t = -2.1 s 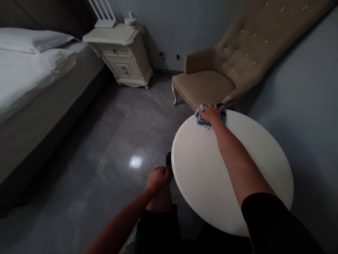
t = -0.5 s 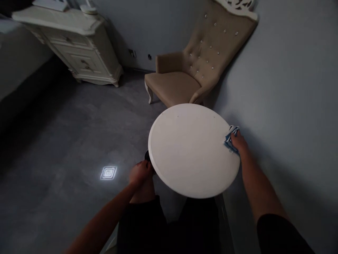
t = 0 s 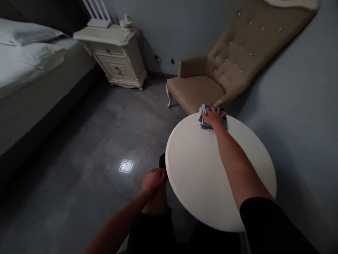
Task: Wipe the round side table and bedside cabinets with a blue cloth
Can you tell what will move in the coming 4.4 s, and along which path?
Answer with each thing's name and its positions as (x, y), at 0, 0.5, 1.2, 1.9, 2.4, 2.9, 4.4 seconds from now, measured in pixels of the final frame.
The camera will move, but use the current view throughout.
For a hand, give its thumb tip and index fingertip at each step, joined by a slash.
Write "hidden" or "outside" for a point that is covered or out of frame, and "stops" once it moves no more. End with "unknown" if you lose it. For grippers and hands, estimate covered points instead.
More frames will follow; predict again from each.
blue houndstooth cloth: (213, 118) (173, 168) (263, 191) (208, 119) (182, 175) (245, 189) (222, 162)
right hand: (204, 113)/(206, 110) (160, 177)/(158, 165) (252, 184)/(255, 172) (199, 114)/(203, 109) (167, 180)/(169, 162) (231, 182)/(234, 169) (209, 158)/(216, 147)

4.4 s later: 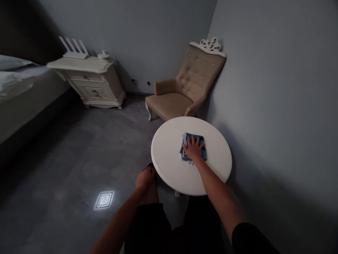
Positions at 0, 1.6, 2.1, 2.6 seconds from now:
blue houndstooth cloth: (193, 147) (198, 166) (200, 171) (203, 177)
right hand: (184, 145)/(188, 138) (190, 173)/(189, 164) unknown

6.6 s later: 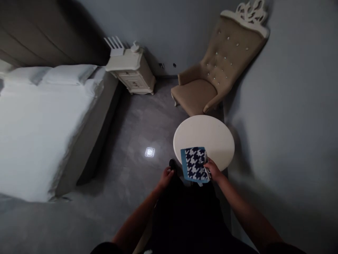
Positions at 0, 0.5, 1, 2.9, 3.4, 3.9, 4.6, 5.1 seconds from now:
blue houndstooth cloth: (195, 164) (159, 165) (99, 158) hidden (128, 60) (131, 65) (137, 53) (130, 60)
round white power strip: (135, 48) (135, 48) (135, 48) (135, 48) (135, 48) (133, 50) (127, 39) (126, 38)
right hand: (204, 165)/(200, 160) (165, 155)/(164, 157) (101, 145)/(110, 148) unknown

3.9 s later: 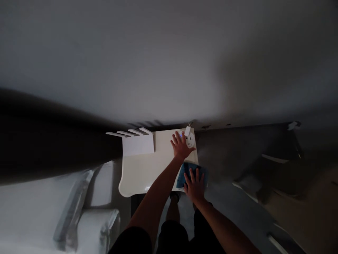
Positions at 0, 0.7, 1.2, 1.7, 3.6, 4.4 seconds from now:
blue houndstooth cloth: (192, 176) (196, 140) (193, 169) (194, 133) hidden (164, 163)
round white power strip: (189, 140) (185, 130) (183, 129) (181, 126) (193, 147) (191, 143)
left hand: (194, 148)/(182, 132) (189, 140)/(178, 120) (188, 138)/(176, 119) (186, 137)/(174, 115) (197, 155)/(185, 138) (196, 153)/(184, 136)
right hand: (184, 185)/(184, 173) (183, 145)/(186, 136) (192, 176)/(193, 162) (186, 140)/(189, 130) unknown

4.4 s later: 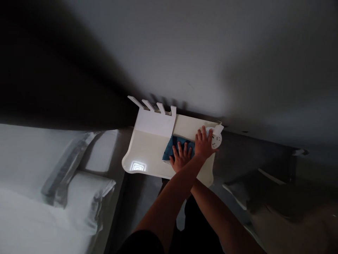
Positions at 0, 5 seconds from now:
blue houndstooth cloth: (178, 150) (137, 164)
left hand: (217, 151)/(210, 129) (131, 115)/(130, 120)
right hand: (171, 158)/(173, 146) (124, 175)/(123, 163)

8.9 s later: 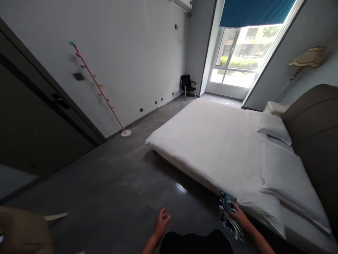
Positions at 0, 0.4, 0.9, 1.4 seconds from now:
blue houndstooth cloth: (230, 215) (171, 170) (145, 138) (120, 123)
right hand: (227, 213)/(222, 199) (173, 162)/(166, 166) (149, 128)/(146, 135) (122, 121)/(124, 125)

